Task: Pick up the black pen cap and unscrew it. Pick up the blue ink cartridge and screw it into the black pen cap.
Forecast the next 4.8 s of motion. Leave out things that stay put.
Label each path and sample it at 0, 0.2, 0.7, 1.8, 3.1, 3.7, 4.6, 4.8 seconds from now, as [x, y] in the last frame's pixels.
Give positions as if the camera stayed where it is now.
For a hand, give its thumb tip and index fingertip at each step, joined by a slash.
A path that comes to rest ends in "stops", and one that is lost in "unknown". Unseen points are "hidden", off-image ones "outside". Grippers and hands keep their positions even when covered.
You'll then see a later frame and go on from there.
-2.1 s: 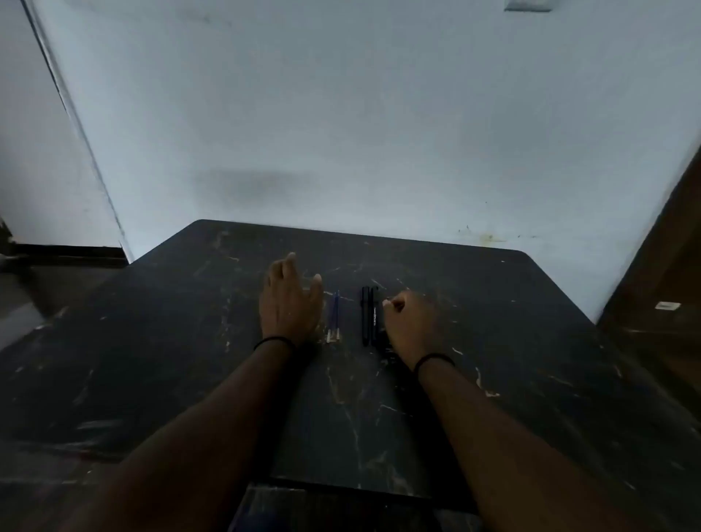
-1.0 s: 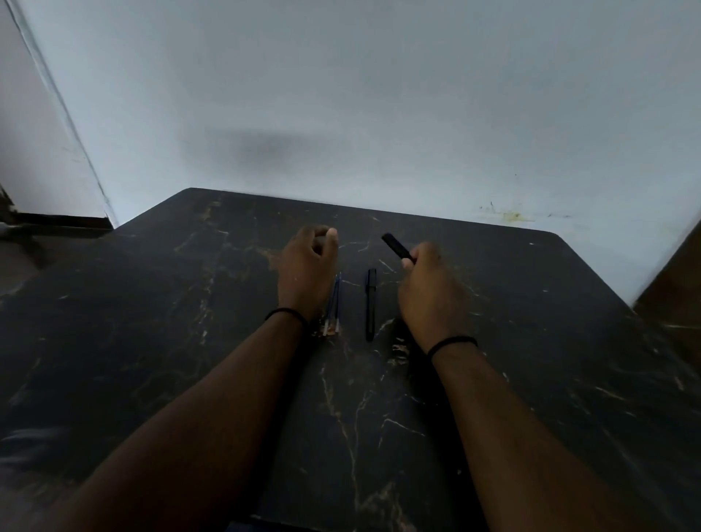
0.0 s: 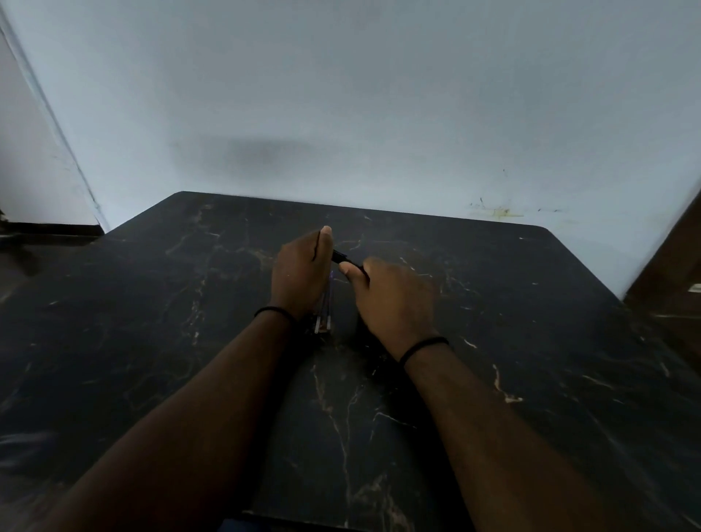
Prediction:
black pen barrel: [361, 272] [379, 272] [384, 270] [358, 267] [364, 268] [366, 270] [368, 270] [371, 276]
black pen cap: [336, 256] [306, 258] [298, 285] [280, 281] stops
black pen grip with blue tip: hidden [358, 259] [367, 256] [344, 238] [346, 239] [349, 242] stops
left hand: [323, 227]/[322, 262] [290, 234]/[292, 265] [285, 245]/[263, 249] [344, 237]/[356, 240] [343, 238]/[353, 235] [347, 240]/[356, 237] stops
right hand: [347, 261]/[369, 287] [365, 259]/[383, 287] [378, 258]/[384, 279] [355, 256]/[349, 280] [360, 263]/[356, 272] [352, 268]/[363, 266] [363, 259]/[356, 268] [356, 269]/[363, 267]

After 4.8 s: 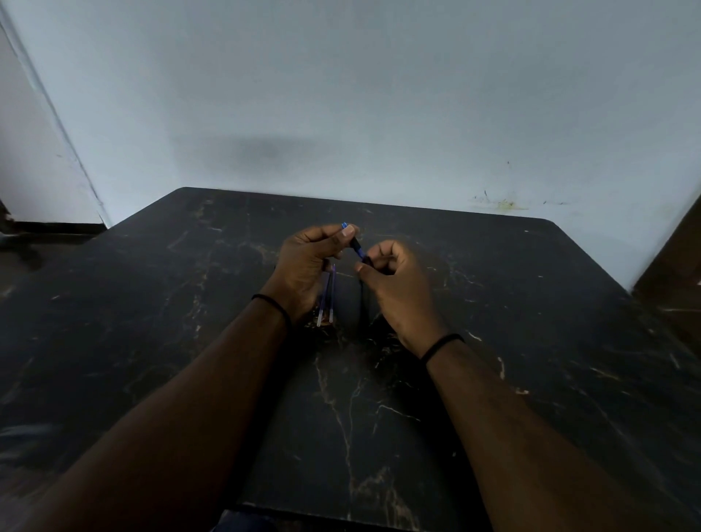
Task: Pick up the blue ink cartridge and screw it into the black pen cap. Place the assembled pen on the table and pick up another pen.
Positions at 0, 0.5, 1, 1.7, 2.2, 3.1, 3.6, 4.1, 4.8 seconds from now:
black pen barrel: [373, 268] [375, 270] [399, 269] [391, 275] [349, 235] [335, 234] [334, 233] [331, 231] [329, 230]
black pen grip with blue tip: [350, 236] [329, 226] [371, 245] [391, 258] [342, 229] [329, 226] [328, 225] [325, 223] [322, 223]
blue ink cartridge: [363, 256] [356, 253] [410, 222] [410, 220] [423, 213] [386, 285] [386, 286] hidden hidden
blue ink cartridge: [332, 296] [332, 296] [332, 296] [332, 296] [332, 296] [332, 296] [332, 296] [332, 296] [342, 283]
left hand: [352, 231]/[356, 231] [327, 220]/[330, 227] [372, 241]/[378, 249] [391, 264]/[399, 261] [343, 237]/[352, 233] [330, 235]/[339, 233] [330, 233]/[338, 230] [327, 230]/[334, 228] [325, 229]/[332, 226]
right hand: [358, 261]/[365, 259] [363, 260]/[362, 271] [405, 222]/[410, 224] [405, 219]/[409, 221] [422, 215]/[421, 213] [410, 283]/[388, 274] [414, 272]/[407, 270] [347, 278]/[354, 284] [333, 286]/[357, 287]

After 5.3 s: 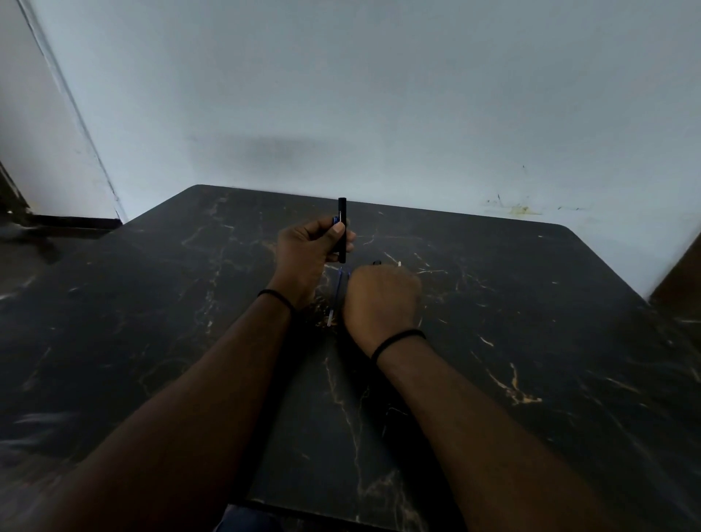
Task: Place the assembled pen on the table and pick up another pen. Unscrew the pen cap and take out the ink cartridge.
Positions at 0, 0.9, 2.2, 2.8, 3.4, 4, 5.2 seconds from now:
black pen barrel: [342, 230] [354, 236] [397, 242] [378, 266] [377, 267] [381, 263] [383, 261]
black pen grip with blue tip: [335, 222] [349, 228] [367, 231] [321, 224] [330, 227] [351, 234] [353, 233]
blue ink cartridge: [348, 283] [406, 217] [412, 213] [350, 249] [354, 250] [365, 248] hidden
left hand: [338, 228]/[345, 227] [350, 236]/[355, 229] [369, 239]/[373, 233] [315, 215]/[326, 217] [325, 218]/[336, 220] [355, 224]/[355, 237] [355, 227]/[358, 238]
right hand: [364, 277]/[364, 282] [397, 231]/[403, 234] [399, 224]/[403, 226] [362, 259]/[365, 263] [364, 260]/[368, 262] [366, 255]/[372, 253] [372, 251]/[375, 259]

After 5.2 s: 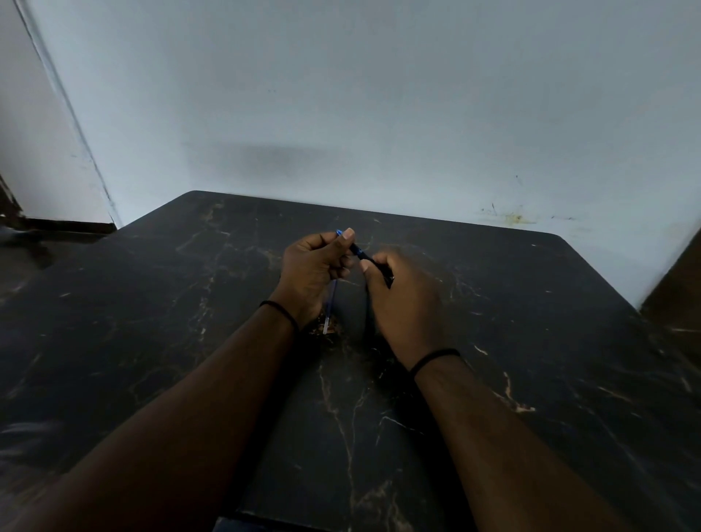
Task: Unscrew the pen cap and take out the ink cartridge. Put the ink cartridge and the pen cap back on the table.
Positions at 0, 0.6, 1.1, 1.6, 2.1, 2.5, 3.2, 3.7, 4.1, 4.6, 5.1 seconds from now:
left hand: [350, 235]/[354, 246] [349, 236]/[353, 245] [349, 236]/[353, 245] [349, 236]/[351, 245] [348, 235]/[352, 245] [348, 236]/[351, 245] [350, 238]/[354, 246] [348, 237]/[353, 243] [346, 238]/[349, 246] [343, 236]/[349, 242] [306, 257]/[278, 266]
right hand: [367, 259]/[370, 267] [368, 258]/[371, 268] [365, 261]/[370, 266] [367, 259]/[369, 267] [367, 259]/[370, 266] [370, 262]/[373, 276] [364, 271]/[375, 263] [363, 273]/[376, 260] [367, 270]/[370, 277] [360, 270]/[359, 281] [366, 266]/[366, 279]

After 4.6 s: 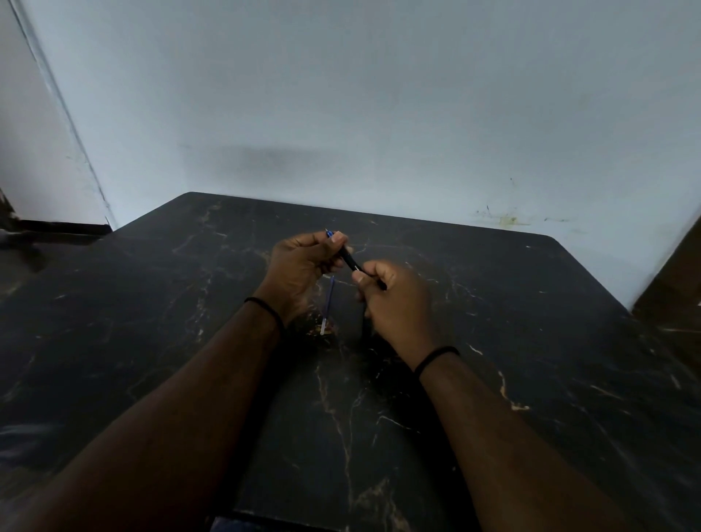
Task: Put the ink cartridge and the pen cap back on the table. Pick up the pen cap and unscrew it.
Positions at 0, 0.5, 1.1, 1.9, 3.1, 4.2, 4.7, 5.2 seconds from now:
black pen barrel: [369, 277] [371, 272] [367, 275] [358, 282] [359, 282] [426, 290] hidden hidden
black pen cap: hidden [305, 285] [309, 268] [317, 241] [331, 253] [419, 277] [412, 283] [414, 277]
left hand: [340, 238]/[346, 243] [303, 258]/[275, 267] [299, 262]/[289, 283] [311, 233]/[320, 247] [323, 233]/[332, 250] [370, 268]/[338, 287] [373, 284]/[350, 295] [368, 287]/[351, 297]
right hand: [357, 271]/[356, 282] [362, 267]/[363, 280] [358, 269]/[361, 282] [350, 276]/[358, 287] [350, 277]/[361, 292] [425, 291]/[432, 298] [404, 292]/[426, 291] [400, 288]/[425, 293]

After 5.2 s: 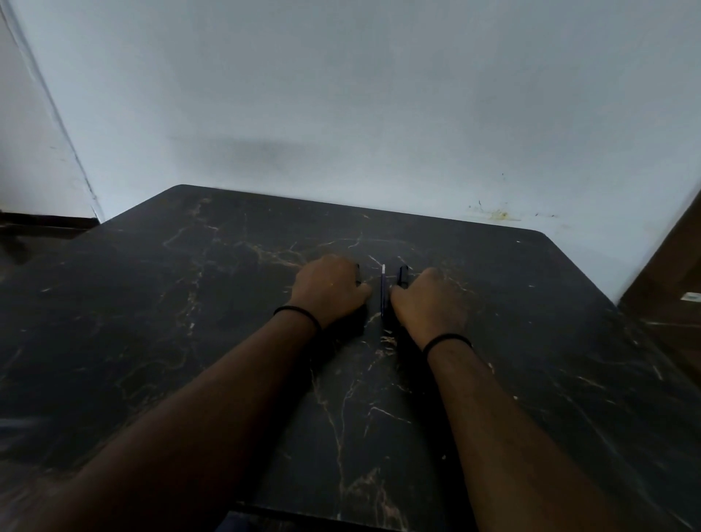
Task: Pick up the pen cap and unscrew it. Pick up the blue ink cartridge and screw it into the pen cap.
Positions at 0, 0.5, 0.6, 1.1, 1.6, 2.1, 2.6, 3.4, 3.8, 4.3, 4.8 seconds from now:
black pen with blue tip: [359, 296] [369, 269] [378, 268] [352, 258] [355, 260] [350, 263] [358, 271] [368, 251] [354, 259] [351, 252] [355, 257]
black pen cap: [358, 273] [373, 236] [385, 232] [342, 246] [346, 250] [332, 245] [308, 256] [273, 272] hidden hidden hidden
left hand: [361, 280]/[343, 290] [372, 255]/[356, 272] [377, 256]/[364, 270] [339, 216]/[336, 251] [341, 222]/[338, 260] [316, 216]/[322, 252] [282, 253]/[263, 264] [329, 220]/[349, 225] [346, 235]/[368, 237] [344, 232]/[354, 237] [344, 230]/[354, 234]
right hand: [393, 281]/[417, 286] [394, 241]/[385, 264] [389, 240]/[379, 267] [350, 252]/[350, 256] [353, 258]/[351, 283] [344, 257]/[358, 294] [348, 259]/[367, 294] [364, 249]/[358, 261] [352, 254]/[347, 278] [348, 257]/[338, 261] [346, 261]/[350, 258]

